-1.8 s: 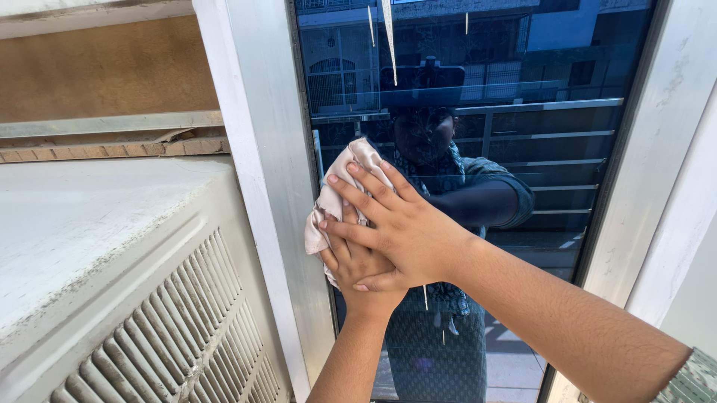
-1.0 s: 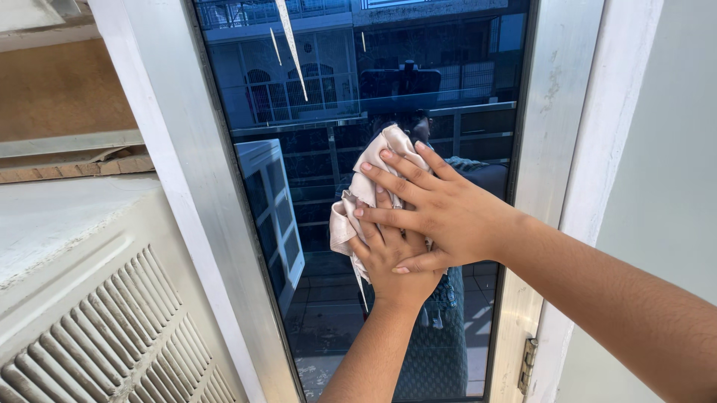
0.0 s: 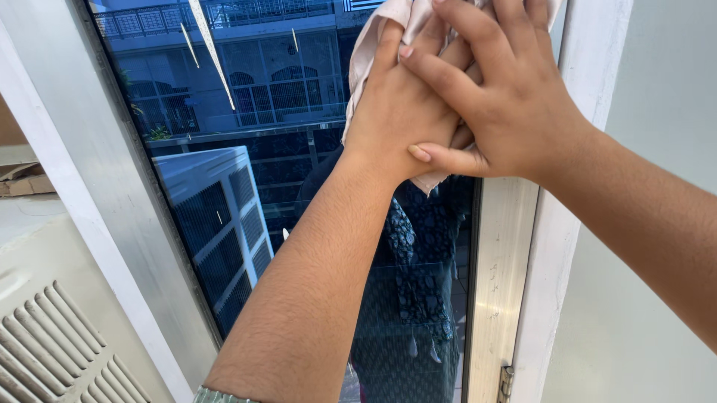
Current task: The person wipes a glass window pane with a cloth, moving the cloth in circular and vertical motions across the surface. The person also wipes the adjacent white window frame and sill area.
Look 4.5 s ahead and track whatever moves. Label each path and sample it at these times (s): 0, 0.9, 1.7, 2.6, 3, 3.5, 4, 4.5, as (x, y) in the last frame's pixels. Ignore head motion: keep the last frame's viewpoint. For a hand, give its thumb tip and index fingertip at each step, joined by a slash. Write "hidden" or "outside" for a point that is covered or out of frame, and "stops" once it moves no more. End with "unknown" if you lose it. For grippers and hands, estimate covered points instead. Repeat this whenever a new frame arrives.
pale pink cloth: (431, 56) (455, 195) (405, 242) (187, 76) (225, 114) (301, 262) (239, 189) (266, 58)
left hand: (486, 103)/(498, 37) (487, 238)/(508, 192) (412, 293)/(436, 254) (205, 40)/(186, 42) (282, 133)/(247, 78) (334, 289)/(340, 260) (277, 217)/(273, 176) (325, 60)/(305, 3)
right hand: (413, 157)/(404, 63) (420, 278)/(431, 199) (404, 310)/(391, 256) (355, 176)/(370, 93) (359, 178)/(369, 93) (353, 177)/(368, 96) (349, 210)/(370, 118) (354, 223)/(375, 123)

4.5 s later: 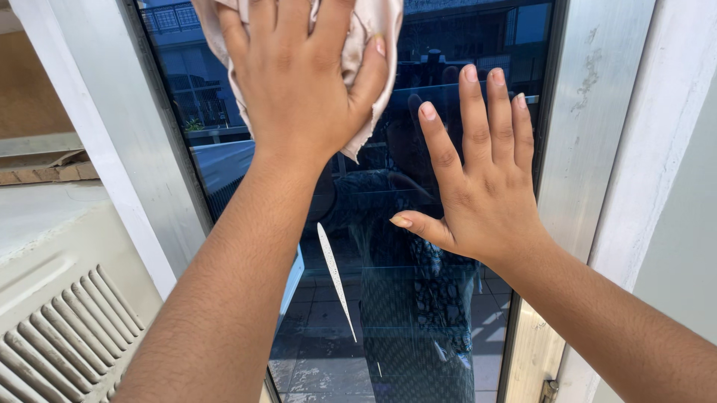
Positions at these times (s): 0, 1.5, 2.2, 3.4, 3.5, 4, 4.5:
pale pink cloth: (308, 39) (225, 61) (334, 121) (384, 80) (387, 97) (291, 159) (258, 200)
left hand: (371, 41)/outside (290, 81)/(251, 7) (382, 159)/(369, 101) (438, 109)/(437, 38) (433, 138)/(439, 73) (335, 186)/(327, 136) (305, 215)/(276, 175)
right hand: (394, 220)/(422, 111) (379, 225)/(384, 138) (384, 230)/(398, 168) (399, 244)/(434, 176) (400, 242)/(434, 174) (396, 242)/(412, 177) (397, 246)/(409, 178)

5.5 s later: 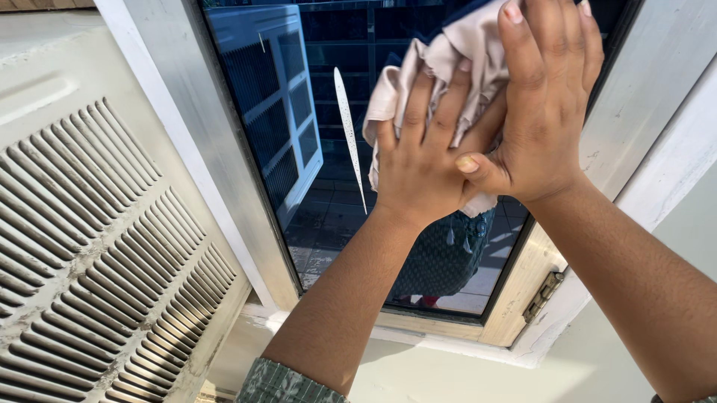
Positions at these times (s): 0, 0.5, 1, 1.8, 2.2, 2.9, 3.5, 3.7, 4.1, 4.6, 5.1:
pale pink cloth: (448, 95) (297, 79) (238, 127) (278, 226) (388, 202) (338, 160) (438, 223) (455, 273) (462, 286) (314, 290) (441, 309)
left hand: (507, 145)/(507, 96) (327, 91)/(334, 71) (266, 125)/(262, 100) (316, 244)/(302, 214) (419, 231)/(427, 208) (384, 187)/(370, 150) (505, 248)/(500, 205) (512, 298)/(514, 260) (491, 303)/(495, 273) (344, 294)/(336, 288) (462, 331)/(470, 325)
right hand: (463, 167)/(508, 20) (433, 154)/(432, 77) (461, 155)/(467, 105) (458, 156)/(473, 103) (434, 177)/(458, 93) (424, 191)/(442, 98) (433, 278)/(446, 221) (446, 312)/(463, 268) (439, 331)/(450, 294) (437, 332)/(464, 291) (464, 383)/(481, 323)

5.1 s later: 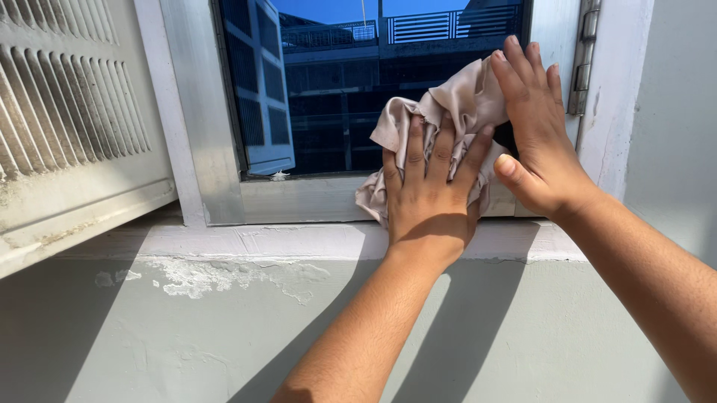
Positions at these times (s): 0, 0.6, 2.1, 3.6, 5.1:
pale pink cloth: (439, 137) (297, 130) (485, 147) (482, 126) (471, 140)
left hand: (476, 189)/(484, 130) (353, 174)/(332, 119) (502, 198)/(531, 154) (505, 173)/(527, 140) (495, 196)/(506, 156)
right hand: (497, 164)/(498, 61) (464, 168)/(481, 74) (483, 223)/(536, 133) (487, 233)/(529, 119) (469, 261)/(513, 139)

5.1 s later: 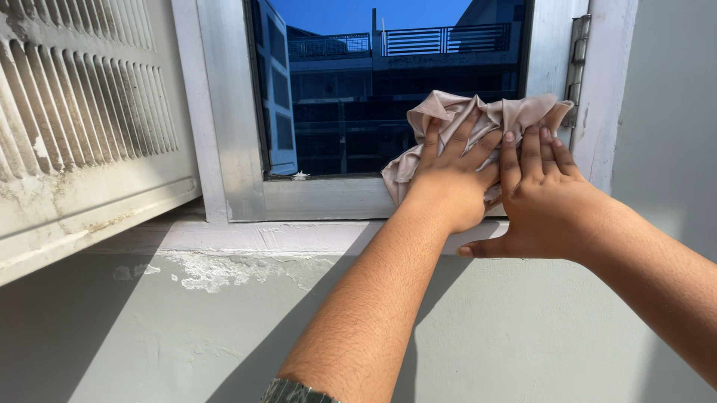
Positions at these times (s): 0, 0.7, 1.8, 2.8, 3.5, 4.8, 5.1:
pale pink cloth: (473, 146) (353, 150) (264, 128) (255, 83) (274, 127) (376, 113) (310, 91)
left hand: (493, 195)/(503, 160) (371, 204)/(382, 162) (301, 165)/(274, 114) (292, 122)/(269, 62) (305, 130)/(298, 93) (411, 143)/(426, 104) (353, 97)/(338, 53)
right hand: (471, 253)/(510, 145) (353, 257)/(385, 148) (355, 204)/(373, 116) (352, 205)/(373, 117) (421, 174)/(432, 97) (437, 170)/(460, 86) (435, 170)/(460, 87)

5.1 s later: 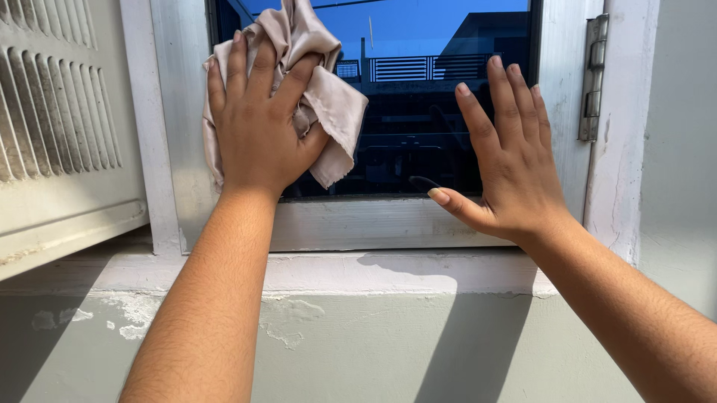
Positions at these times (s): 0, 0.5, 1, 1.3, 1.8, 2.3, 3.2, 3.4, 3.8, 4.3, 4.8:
pale pink cloth: (282, 95) (393, 64) (457, 93) (381, 129) (287, 92) (290, 139) (462, 190) (483, 198) (385, 201) (242, 203) (367, 199)
left hand: (334, 104)/(316, 51) (449, 42)/(427, 6) (502, 125)/(523, 79) (413, 172)/(443, 137) (330, 115)/(322, 58) (320, 148)/(280, 111) (512, 221)/(510, 186) (504, 257)/(506, 236) (394, 261)/(415, 252) (252, 254)/(282, 240) (390, 244)/(423, 220)
right hand: (433, 190)/(462, 91) (447, 190)/(493, 81) (455, 186)/(504, 80) (446, 187)/(483, 85) (444, 183)/(473, 91) (446, 186)/(474, 93) (494, 205)/(499, 108) (502, 255)/(500, 171) (415, 266)/(410, 191) (273, 245)/(248, 178) (416, 240)/(398, 172)

